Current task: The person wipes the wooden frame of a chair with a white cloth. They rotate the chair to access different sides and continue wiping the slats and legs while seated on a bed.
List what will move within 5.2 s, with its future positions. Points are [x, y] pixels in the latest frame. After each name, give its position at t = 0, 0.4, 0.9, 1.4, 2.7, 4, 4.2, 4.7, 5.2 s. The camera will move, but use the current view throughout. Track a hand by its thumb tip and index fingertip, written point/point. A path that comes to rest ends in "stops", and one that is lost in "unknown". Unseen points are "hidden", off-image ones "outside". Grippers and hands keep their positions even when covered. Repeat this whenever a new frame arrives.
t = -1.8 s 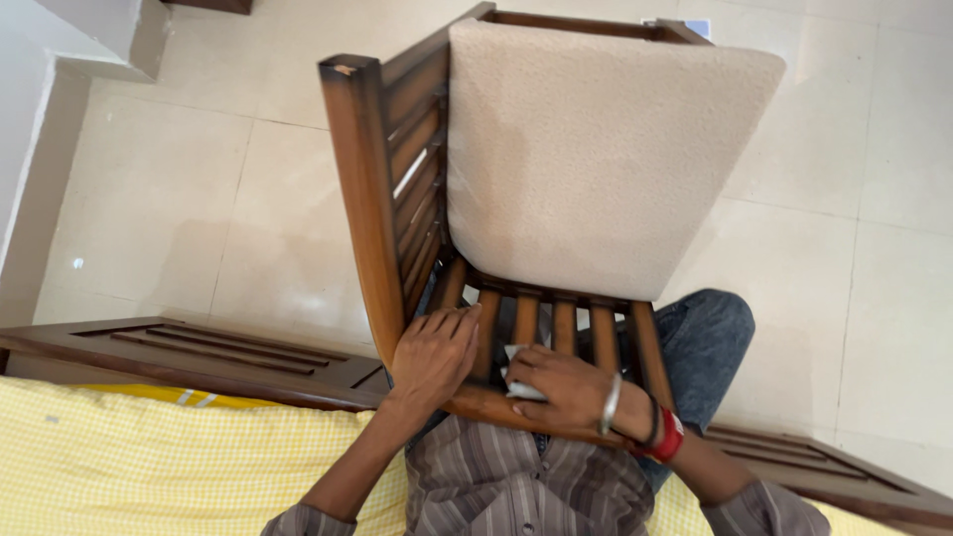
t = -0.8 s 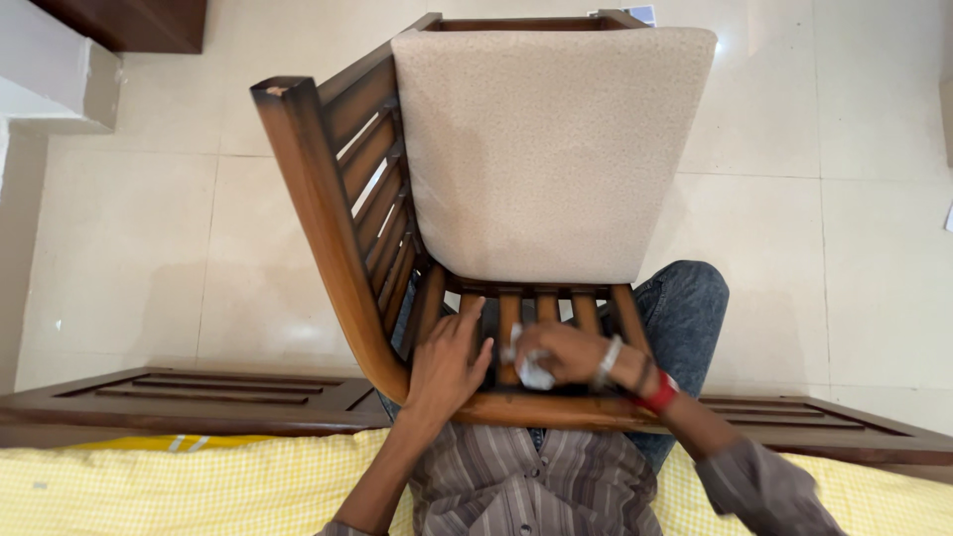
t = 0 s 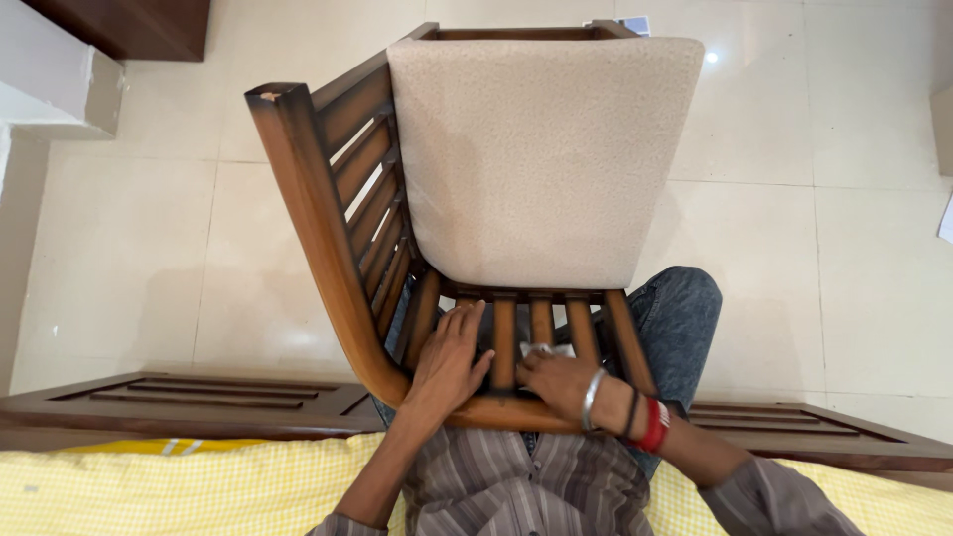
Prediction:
wooden chair with beige cushion: [476, 226] [483, 218] [478, 220] [478, 214] [479, 216] [475, 211] [469, 211] [498, 219] [502, 224]
white cloth: [543, 356] [552, 357] [578, 301] [579, 302] [615, 291] [622, 384] [620, 384] [565, 403] [514, 392]
left hand: [490, 351]/[478, 300] [519, 355]/[517, 305] [538, 353]/[530, 309] [543, 353]/[536, 311] [541, 351]/[536, 319] [536, 348]/[529, 320] [531, 345]/[525, 319] [527, 351]/[520, 324] [502, 339]/[507, 316]
right hand: [555, 392]/[526, 369] [557, 367]/[537, 343] [584, 329]/[567, 300] [585, 321]/[575, 291] [623, 297]/[612, 286] [595, 409]/[577, 375] [616, 417]/[608, 383] [562, 429]/[549, 395] [500, 428]/[483, 394]

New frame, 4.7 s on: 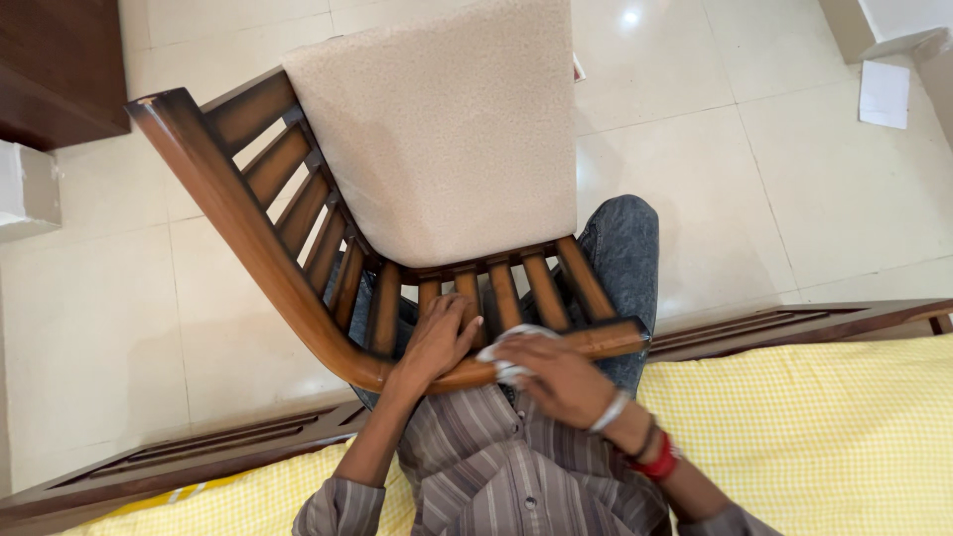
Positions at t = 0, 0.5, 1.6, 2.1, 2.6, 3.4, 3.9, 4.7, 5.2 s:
wooden chair with beige cushion: [417, 205] [418, 208] [366, 223] [378, 215] [381, 220] [393, 218] [365, 229] [373, 205] [359, 206]
white cloth: [515, 353] [471, 359] [316, 354] [199, 249] [122, 168] [224, 260] [328, 376] [251, 192] [375, 293]
left hand: [478, 320]/[468, 298] [449, 314]/[449, 292] [255, 362]/[219, 331] [291, 347]/[223, 344] [303, 348]/[241, 341] [282, 368]/[267, 340] [207, 294]/[181, 262] [227, 257]/[176, 234] [225, 263]/[176, 242]
right hand: [518, 377]/[498, 350] [466, 396]/[442, 369] [326, 387]/[302, 333] [223, 269]/[179, 243] [166, 218]/[102, 196] [240, 301]/[204, 241] [339, 386]/[327, 328] [277, 212]/[241, 186] [412, 291]/[382, 288]

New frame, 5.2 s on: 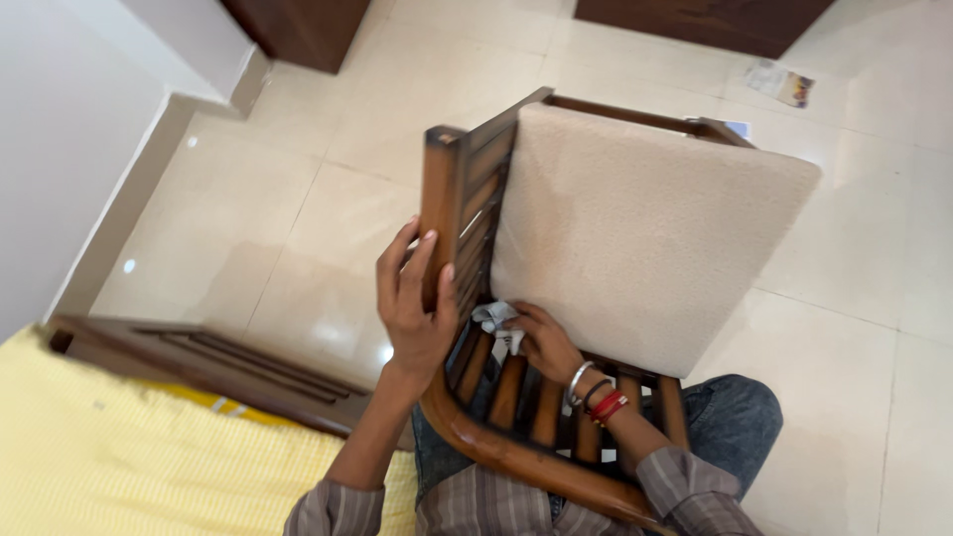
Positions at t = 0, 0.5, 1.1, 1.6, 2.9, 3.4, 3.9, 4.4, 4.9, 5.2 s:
wooden chair with beige cushion: [588, 286] [581, 282] [582, 283] [579, 270] [574, 290] [572, 282] [563, 281] [565, 280] [559, 282] [556, 278]
white cloth: [499, 326] [470, 386] [473, 390] [502, 427] [543, 413] [550, 374] [580, 447] [578, 393] [568, 395] [614, 422]
left hand: [447, 262]/[430, 230] [452, 263]/[437, 232] [453, 265]/[438, 235] [453, 273]/[457, 258] [530, 362]/[530, 324] [532, 396]/[543, 349] [534, 409]/[540, 355] [535, 408]/[541, 374] [538, 405]/[540, 380] [538, 404]/[540, 382]
right hand: [531, 344]/[508, 326] [481, 405]/[463, 398] [478, 406]/[463, 369] [520, 440]/[485, 422] [565, 417]/[541, 403] [559, 377]/[548, 358] [611, 457]/[586, 440] [599, 417]/[590, 398] [591, 419]/[575, 390] [639, 444]/[626, 417]

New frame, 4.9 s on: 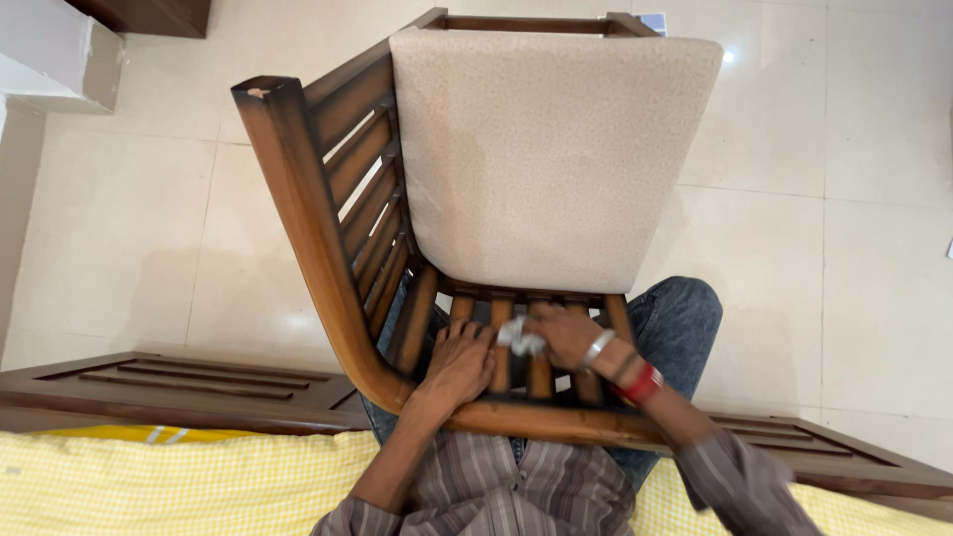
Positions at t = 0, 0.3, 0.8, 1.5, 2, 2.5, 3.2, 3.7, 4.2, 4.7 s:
white cloth: [520, 337] [568, 350] [553, 341] [602, 354] [600, 335] [609, 404] [530, 359] [553, 373] [580, 388] [605, 381]
left hand: [490, 355]/[488, 329] [489, 354]/[488, 331] [491, 352]/[490, 328] [490, 351]/[487, 329] [493, 352]/[490, 332] [495, 353]/[491, 332] [467, 364]/[477, 339] [436, 338]/[439, 319] [347, 231]/[346, 188] [343, 206]/[355, 162]
right hand: [545, 354]/[525, 329] [595, 365]/[579, 342] [577, 347]/[558, 326] [623, 371]/[609, 344] [624, 343]/[609, 325] [619, 431]/[605, 399] [534, 379]/[528, 368] [449, 355]/[452, 352] [600, 419]/[589, 381] [621, 395]/[626, 372]

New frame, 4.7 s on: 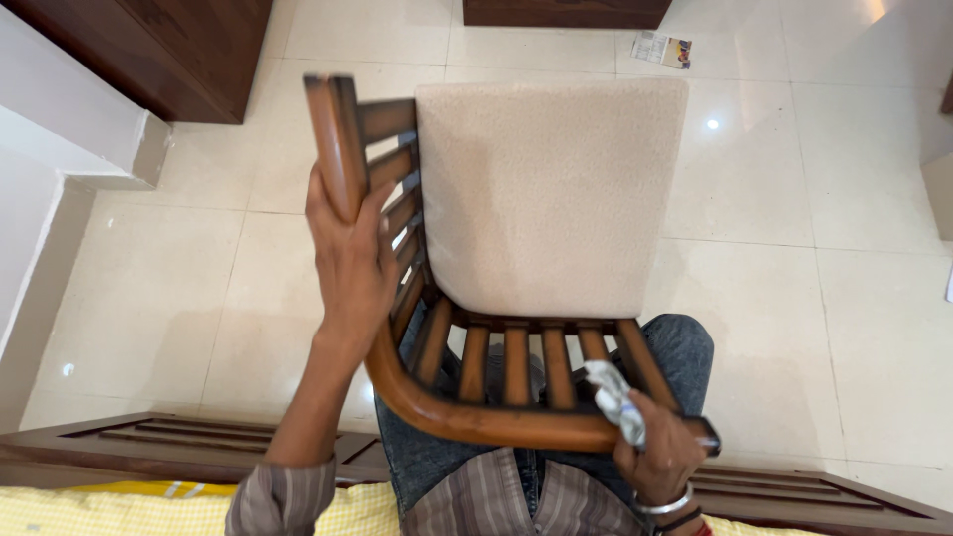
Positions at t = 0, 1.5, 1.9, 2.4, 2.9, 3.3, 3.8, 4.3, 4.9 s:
wooden chair with beige cushion: [506, 253] [591, 77] [556, 92] [550, 85] [546, 106] [563, 122] [587, 202] [593, 247] [592, 243]
white cloth: [616, 402] [632, 130] [651, 46] [647, 52] [644, 56] [652, 92] [670, 247] [590, 390] [585, 400]
left hand: [379, 225]/[392, 187] [535, 3]/[485, 34] [545, 6]/[499, 56] [571, 38]/[537, 73] [548, 55]/[515, 93] [533, 125]/[500, 166] [518, 303]/[502, 312] [445, 367]/[442, 369] [448, 366]/[444, 359]
right hand: [633, 416]/[636, 391] [643, 125]/[649, 133] [672, 40]/[672, 43] unknown

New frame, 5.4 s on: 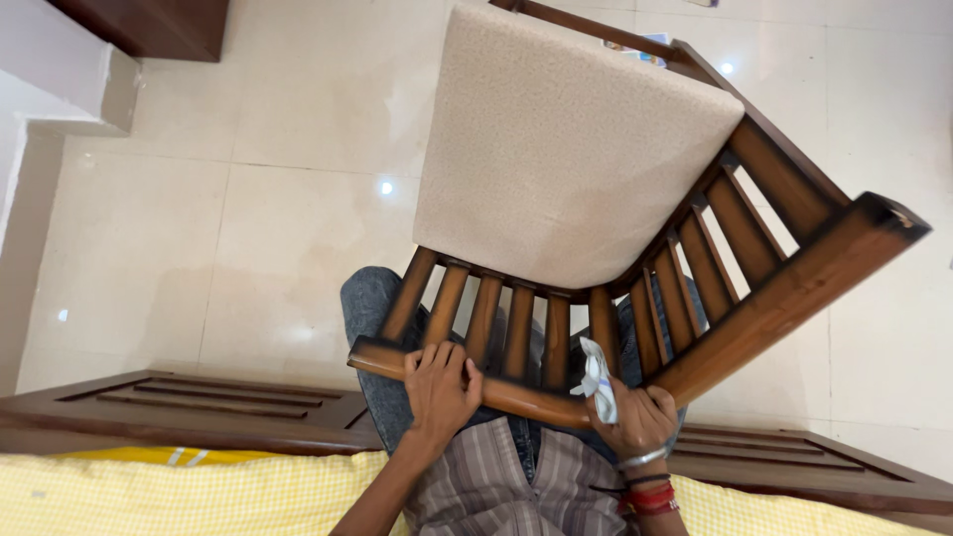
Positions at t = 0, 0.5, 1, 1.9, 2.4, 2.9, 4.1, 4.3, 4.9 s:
wooden chair with beige cushion: [603, 223] [611, 231] [613, 229] [613, 218] [612, 241] [611, 272] [595, 298] [597, 296] [603, 291]
white cloth: [596, 380] [600, 374] [509, 313] [540, 317] [543, 312] [551, 304] [550, 310] [550, 331] [552, 313]
left hand: [470, 361]/[463, 360] [512, 370]/[496, 377] [517, 300]/[515, 296] [545, 337]/[546, 311] [543, 322]/[551, 312] [539, 311]/[554, 304] [542, 310]/[548, 302] [541, 336]/[547, 322] [536, 320]/[551, 308]
right hand: [595, 388]/[611, 379] [602, 387]/[615, 372] [624, 329]/[638, 307] [782, 173]/[812, 229] [803, 181]/[812, 235] [837, 189]/[840, 245] [856, 206]/[858, 248] [860, 206]/[859, 248] [864, 203]/[861, 244]

